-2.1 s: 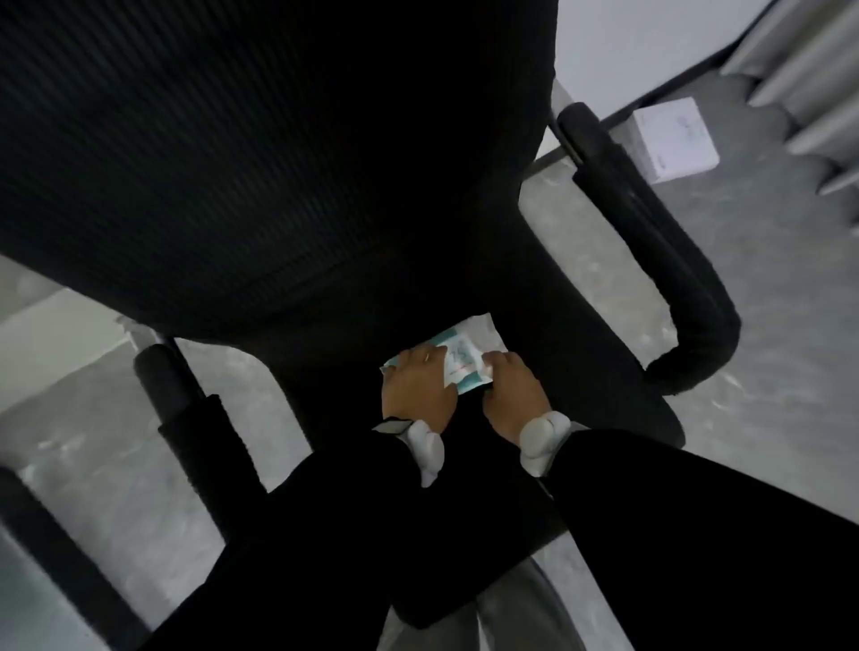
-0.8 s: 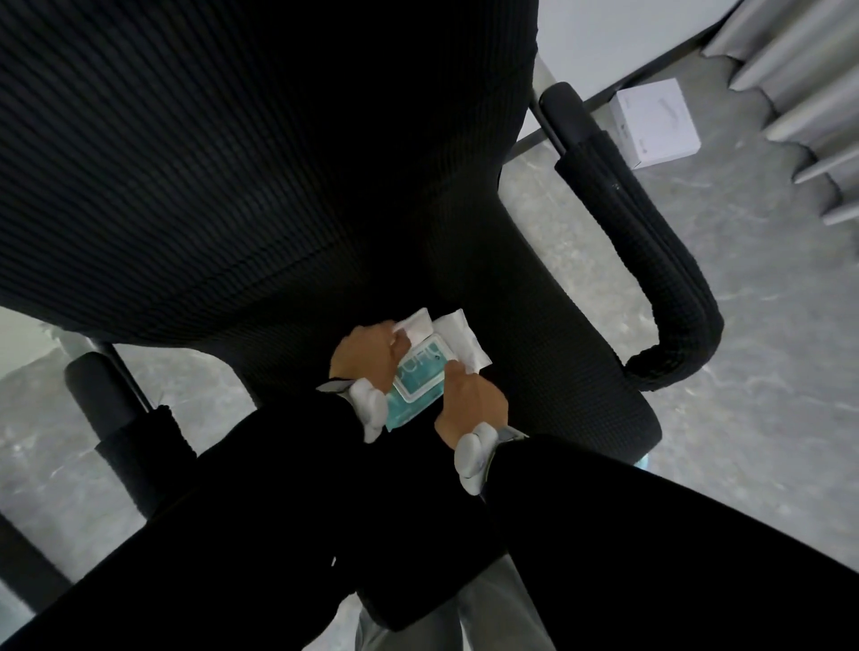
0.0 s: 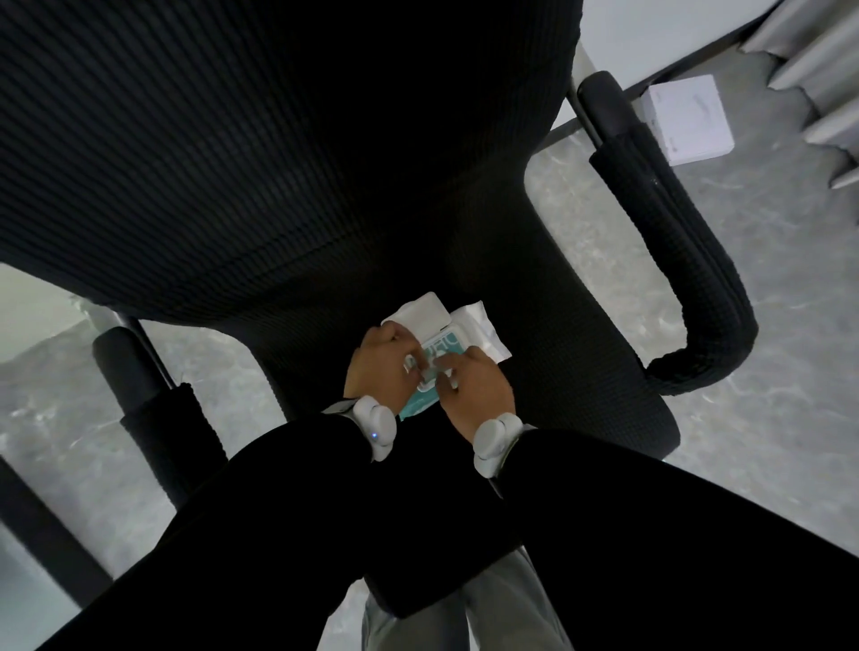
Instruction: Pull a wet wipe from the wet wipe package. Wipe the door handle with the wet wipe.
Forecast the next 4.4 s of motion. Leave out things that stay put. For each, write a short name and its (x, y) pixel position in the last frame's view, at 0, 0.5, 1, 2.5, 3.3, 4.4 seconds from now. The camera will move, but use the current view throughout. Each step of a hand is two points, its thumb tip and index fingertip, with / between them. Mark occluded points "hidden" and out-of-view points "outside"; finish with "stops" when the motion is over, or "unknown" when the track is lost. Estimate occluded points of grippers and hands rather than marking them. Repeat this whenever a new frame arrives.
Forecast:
teal and white wet wipe package: (436, 354) (427, 360) (420, 366) hidden hidden hidden
left hand: (415, 375)/(422, 371) (407, 378)/(417, 376) (388, 366)/(414, 347) unknown
right hand: (440, 373)/(431, 367) (438, 352)/(449, 360) (422, 341)/(433, 361) unknown

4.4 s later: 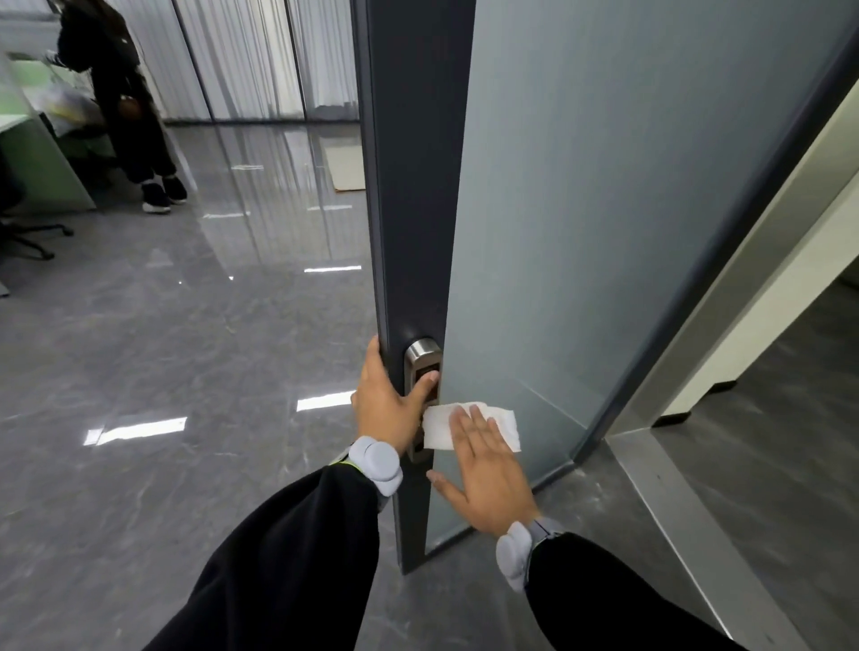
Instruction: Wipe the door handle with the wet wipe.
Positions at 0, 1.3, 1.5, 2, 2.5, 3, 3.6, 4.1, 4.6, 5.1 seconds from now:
white wet wipe: (470, 425) (509, 424) (503, 424) (458, 469) (515, 458) (484, 475) (524, 455) (469, 497) (549, 472) (511, 478)
frosted glass door with dark frame and metal handles: (564, 255) (564, 271) (565, 278) (568, 296) (566, 302) (560, 308) (566, 309) (571, 309) stops
left hand: (438, 370)/(387, 334) (433, 404)/(394, 358) (436, 407)/(398, 360) (443, 418)/(404, 371) (452, 426)/(415, 380) (454, 430)/(416, 385) (460, 436)/(420, 390) (466, 444)/(425, 398) (473, 449)/(430, 402) (476, 453)/(432, 409)
right hand: (431, 467)/(456, 415) (490, 426)/(503, 409) (530, 424)/(506, 436) (487, 446)/(460, 440) (559, 436)/(525, 433) (512, 464)/(496, 462) (538, 449)/(530, 453) (493, 483)/(482, 481) (568, 459)/(543, 472) (483, 507)/(490, 477)

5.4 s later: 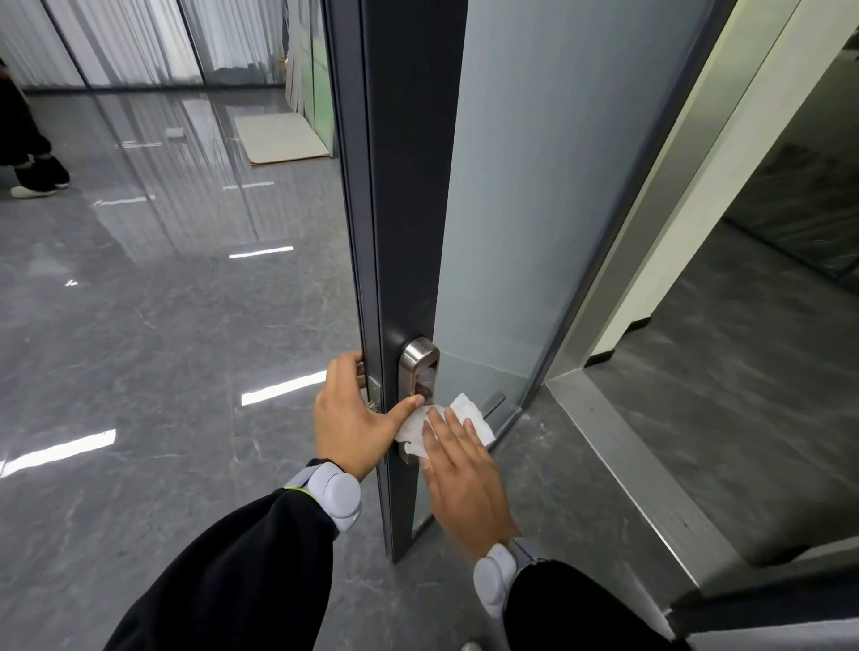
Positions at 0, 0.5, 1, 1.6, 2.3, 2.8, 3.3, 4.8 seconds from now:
white wet wipe: (447, 421) (495, 379) (480, 415) (460, 430) (452, 417) (472, 425) (526, 416) (504, 421)
frosted glass door with dark frame and metal handles: (502, 255) (502, 254) (502, 253) (499, 258) (500, 257) (507, 261) (506, 269) (512, 280)
left hand: (422, 395)/(376, 361) (424, 397)/(379, 360) (422, 396)/(376, 360) (423, 399)/(377, 362) (428, 402)/(380, 365) (436, 406)/(385, 370) (445, 416)/(395, 378) (419, 401)/(404, 398)
right hand: (427, 453)/(427, 424) (494, 400)/(491, 395) (508, 411)/(492, 406) (473, 429)/(466, 420) (440, 448)/(441, 423) (469, 456)/(469, 433) (523, 426)/(503, 419) (506, 416)/(505, 413)

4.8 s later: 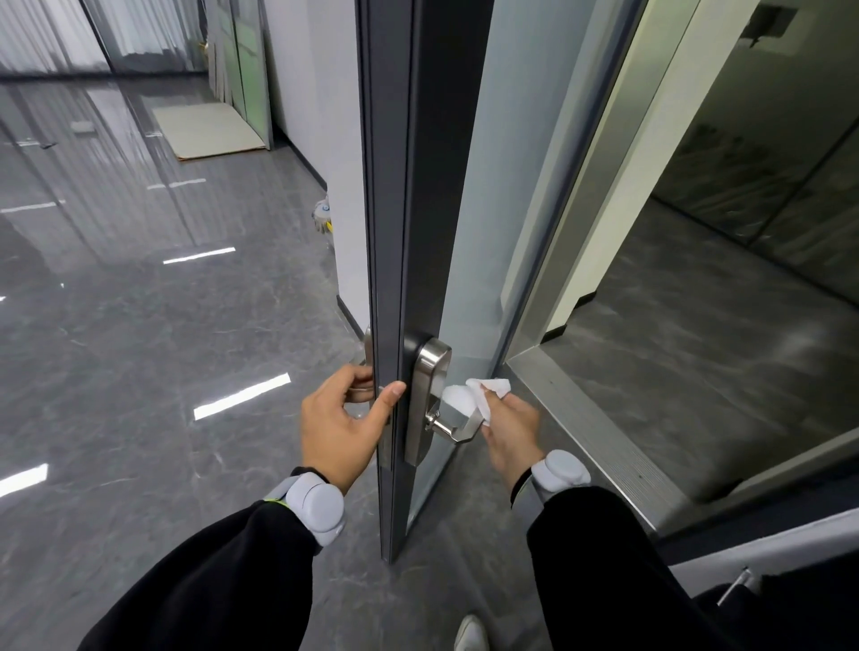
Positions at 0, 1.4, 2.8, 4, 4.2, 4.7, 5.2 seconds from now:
white wet wipe: (478, 396) (486, 389) (491, 441) (440, 459) (441, 451) (450, 409) (468, 363)
left hand: (398, 382)/(382, 381) (400, 384)/(379, 387) (407, 387)/(385, 397) (414, 389)/(393, 395) (415, 390)/(392, 398) (413, 388)/(389, 394) (411, 387)/(386, 393)
right hand: (479, 391)/(478, 389) (483, 381)/(485, 379) (494, 426)/(489, 427) (414, 444)/(425, 479) (420, 443)/(432, 464) (464, 405)/(463, 414) (472, 362)/(461, 360)

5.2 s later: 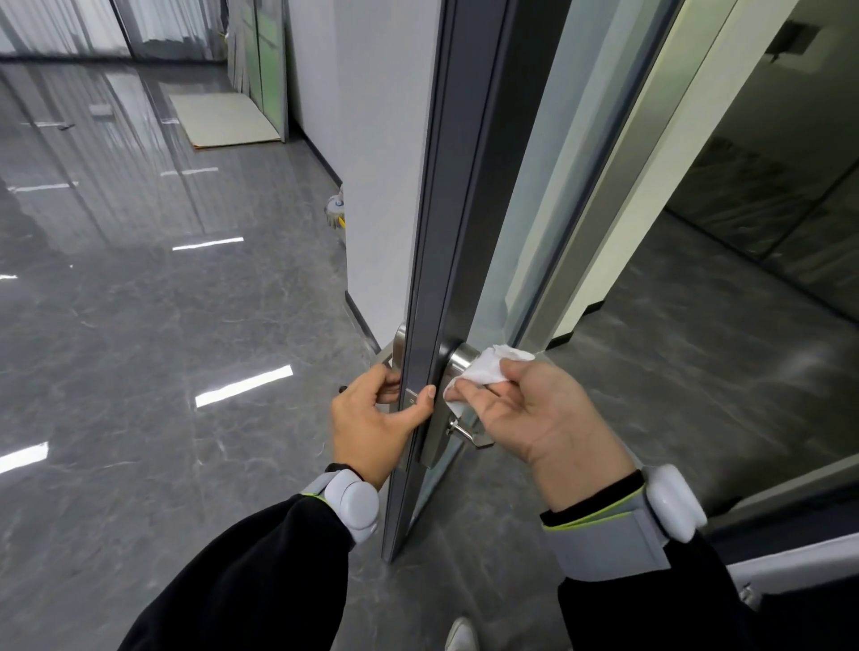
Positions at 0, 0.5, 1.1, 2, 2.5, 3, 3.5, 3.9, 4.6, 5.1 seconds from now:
white wet wipe: (487, 366) (489, 338) (385, 391) (371, 344) (446, 339) (447, 351) (437, 417) (454, 389) (444, 409) (450, 419)
frosted glass door with dark frame and metal handles: (507, 255) (519, 229) (548, 228) (586, 214) (625, 227) (643, 244) (651, 254) (644, 263) stops
left hand: (430, 388)/(406, 392) (440, 393)/(414, 400) (381, 381)/(407, 394) (345, 326)/(350, 330) (435, 325)/(436, 340) (447, 355)/(447, 366) (447, 402)/(446, 404) (467, 379)/(454, 386) (461, 389)/(444, 405) (471, 403)/(449, 419)
right hand: (492, 366)/(480, 364) (491, 349)/(482, 354) (411, 430)/(385, 370) (397, 407)/(415, 345) (404, 377)/(427, 324) (438, 330)/(424, 300) (484, 330)/(455, 311) stops

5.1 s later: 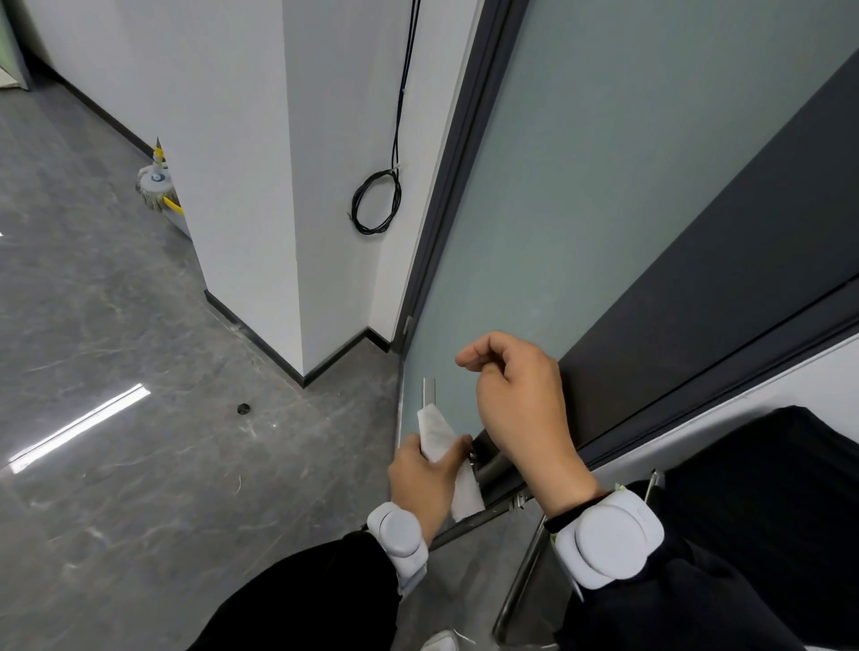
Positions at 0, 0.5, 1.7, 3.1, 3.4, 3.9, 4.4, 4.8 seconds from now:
white wet wipe: (448, 459) (446, 444) (439, 462) (425, 387) (430, 377) (418, 379) (404, 428) (425, 475)
left hand: (468, 437)/(442, 456) (448, 404)/(432, 443) (440, 468)/(436, 433) (422, 371)/(413, 388) (430, 368)/(420, 390) (406, 368)/(394, 397) (387, 398)/(398, 424) (395, 454)/(418, 457)
right hand: (499, 370)/(460, 362) (499, 367)/(463, 360) (466, 359)/(443, 359) (454, 359)/(436, 361) (449, 358)/(431, 360) (443, 357)/(426, 360) stops

